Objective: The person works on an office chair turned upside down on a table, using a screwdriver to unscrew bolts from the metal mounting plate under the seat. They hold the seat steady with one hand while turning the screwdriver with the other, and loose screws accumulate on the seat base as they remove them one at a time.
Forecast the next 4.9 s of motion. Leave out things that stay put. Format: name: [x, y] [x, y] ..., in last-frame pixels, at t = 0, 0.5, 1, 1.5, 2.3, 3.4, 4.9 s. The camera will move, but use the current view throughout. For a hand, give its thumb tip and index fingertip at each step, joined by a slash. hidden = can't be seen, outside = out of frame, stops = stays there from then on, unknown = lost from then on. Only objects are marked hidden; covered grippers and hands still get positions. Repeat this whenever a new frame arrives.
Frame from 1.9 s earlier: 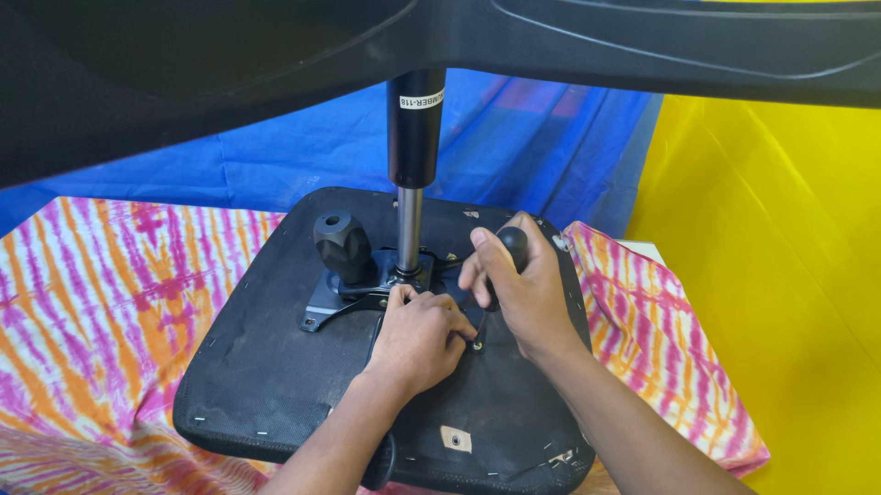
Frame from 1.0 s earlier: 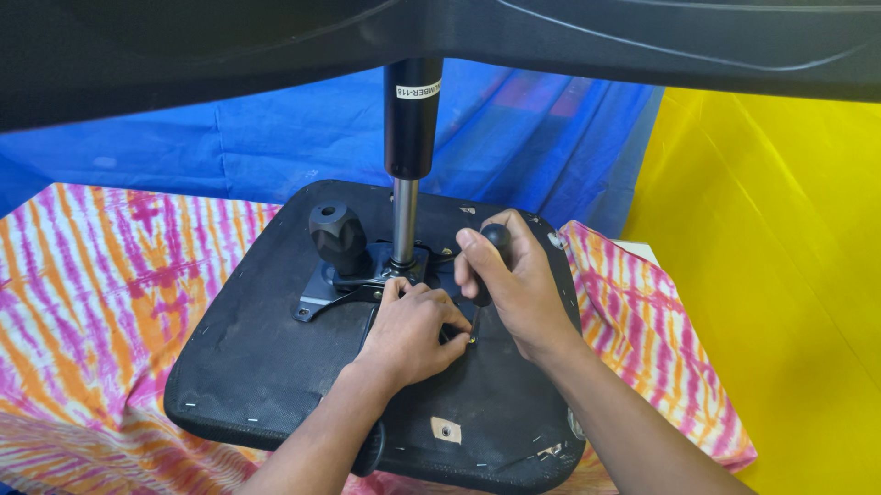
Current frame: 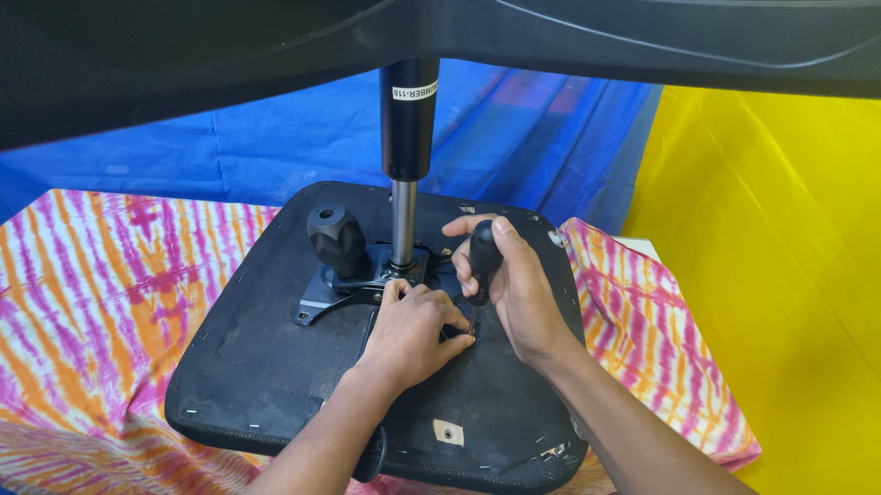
black-handled screwdriver: [482, 275] [486, 278] [489, 278] [482, 279] [500, 275] stops
right hand: [502, 221]/[455, 236] [466, 237]/[471, 244] [479, 237]/[479, 245] [498, 226]/[454, 252] [464, 235]/[481, 266] [540, 204]/[489, 228] [535, 216]/[482, 230]

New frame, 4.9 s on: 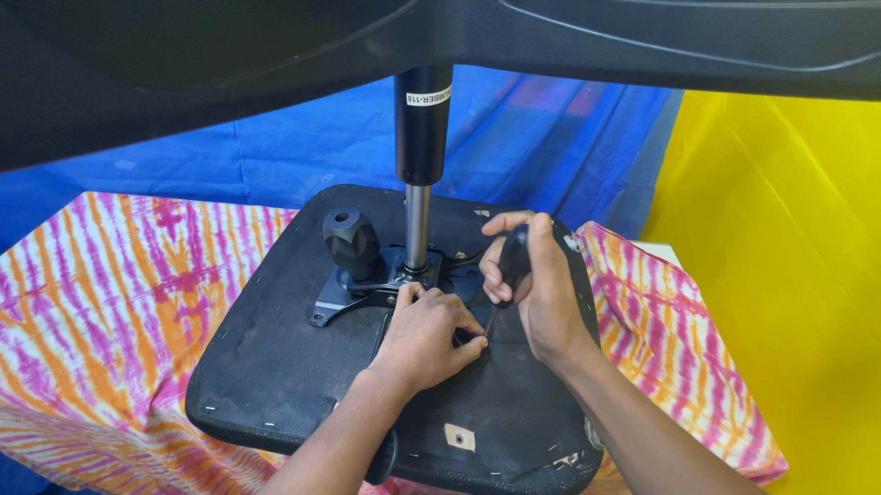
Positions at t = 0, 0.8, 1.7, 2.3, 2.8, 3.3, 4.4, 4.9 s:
right hand: [547, 219]/[494, 234] [536, 225]/[503, 238] [544, 228]/[487, 239] [505, 238]/[505, 252] [537, 221]/[499, 239] [539, 226]/[507, 244] [544, 231]/[493, 246] [506, 242]/[502, 258]

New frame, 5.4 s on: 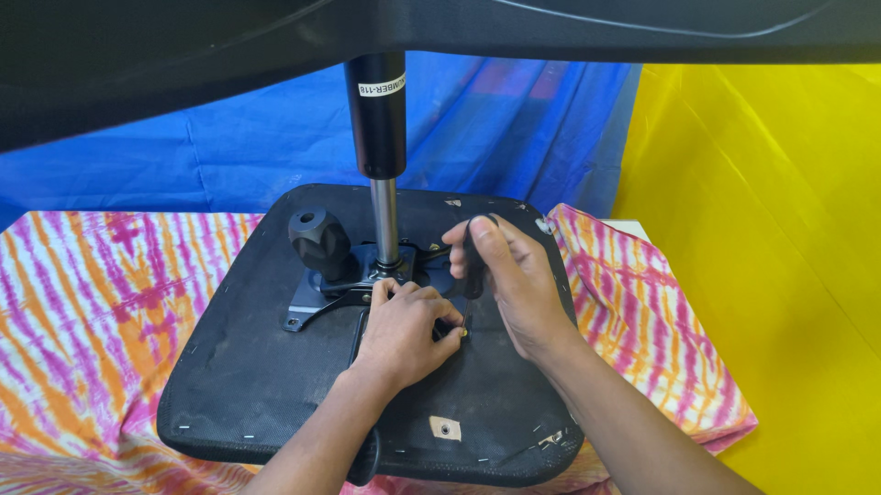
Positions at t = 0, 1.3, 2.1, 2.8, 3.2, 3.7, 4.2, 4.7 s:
right hand: [480, 219]/[447, 236] [479, 212]/[446, 218] [496, 213]/[446, 232] [495, 216]/[464, 224] [446, 243]/[475, 237] [496, 223]/[443, 229] [444, 247]/[477, 241] [479, 222]/[444, 240]

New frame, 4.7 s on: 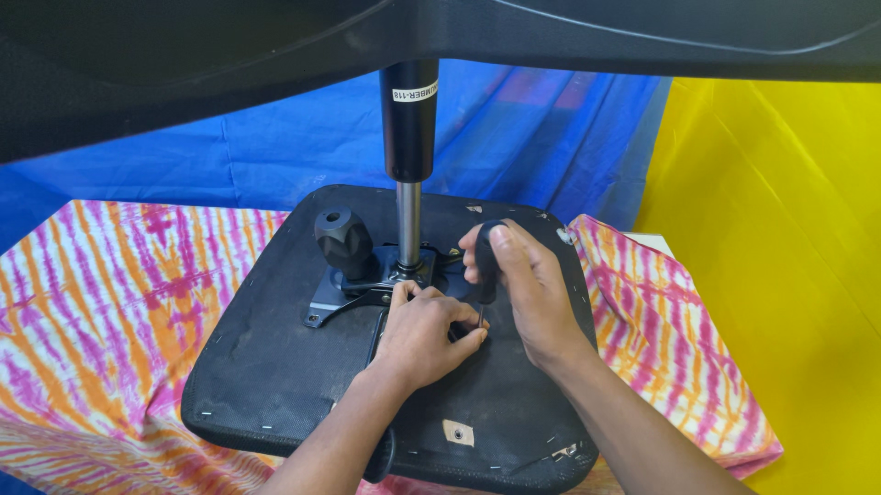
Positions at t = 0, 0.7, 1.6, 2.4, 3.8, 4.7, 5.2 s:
right hand: [503, 229]/[467, 245] [515, 227]/[469, 237] [480, 245]/[460, 256] [489, 237]/[463, 249] [476, 162]/[495, 242] [442, 194]/[476, 247] [459, 177]/[462, 239]

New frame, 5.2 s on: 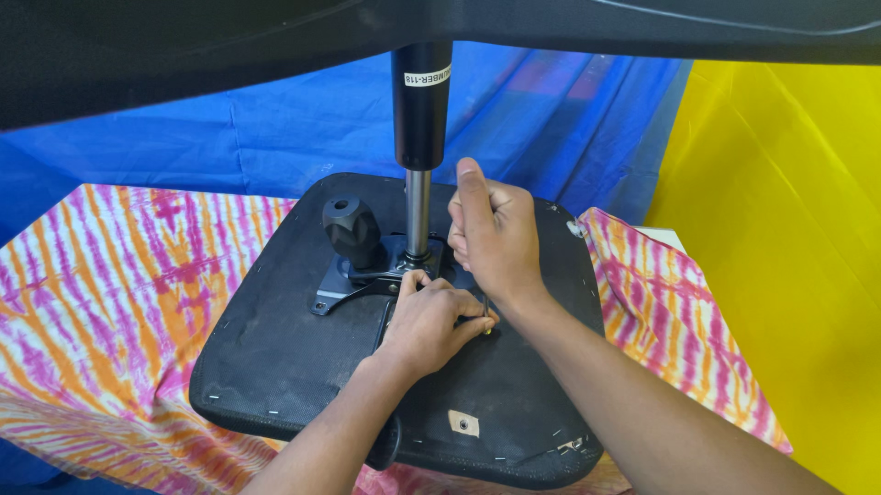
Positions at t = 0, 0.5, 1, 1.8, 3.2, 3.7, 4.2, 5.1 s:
black-handled screwdriver: [489, 263] [489, 265] [489, 263] [502, 257] [519, 285] [519, 271] [548, 258] [538, 254]
left hand: [490, 324]/[485, 324] [488, 323]/[486, 322] [487, 324]/[485, 325] [487, 324]/[486, 320] [419, 261]/[417, 245] [305, 300]/[302, 295] [289, 418]/[306, 439] [321, 434]/[362, 424]
right hand: [467, 164]/[469, 227] [467, 161]/[489, 225] [464, 163]/[487, 239] [499, 158]/[499, 220] [497, 299]/[522, 283] [491, 281]/[521, 268] [537, 268]/[566, 257] [488, 208]/[493, 211]

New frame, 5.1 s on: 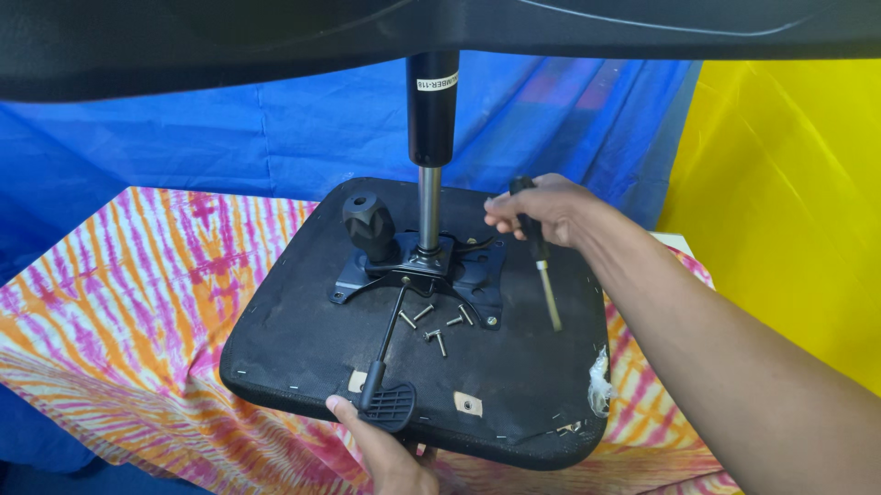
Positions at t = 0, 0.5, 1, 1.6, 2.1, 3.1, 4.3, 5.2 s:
black-handled screwdriver: [537, 249] [439, 234] [438, 239] [445, 220] [423, 208] [458, 237] [531, 296] [525, 302]
black office chair: [428, 256] [426, 259] [426, 262] [440, 254] [420, 239] [441, 259] [432, 263] [432, 263]
left hand: [329, 406]/[368, 404] [334, 400]/[386, 411] [324, 415]/[356, 463] [310, 363]/[373, 384] [261, 299]/[325, 334] [299, 268]/[305, 298] [292, 263]/[283, 278] [364, 309]/[347, 304]
right hand: [490, 205]/[495, 208] [447, 165]/[446, 177] [428, 157]/[425, 176] [455, 132]/[445, 155] [460, 122]/[440, 141] [479, 157]/[477, 177] [509, 316]/[518, 307] [497, 315]/[508, 298]

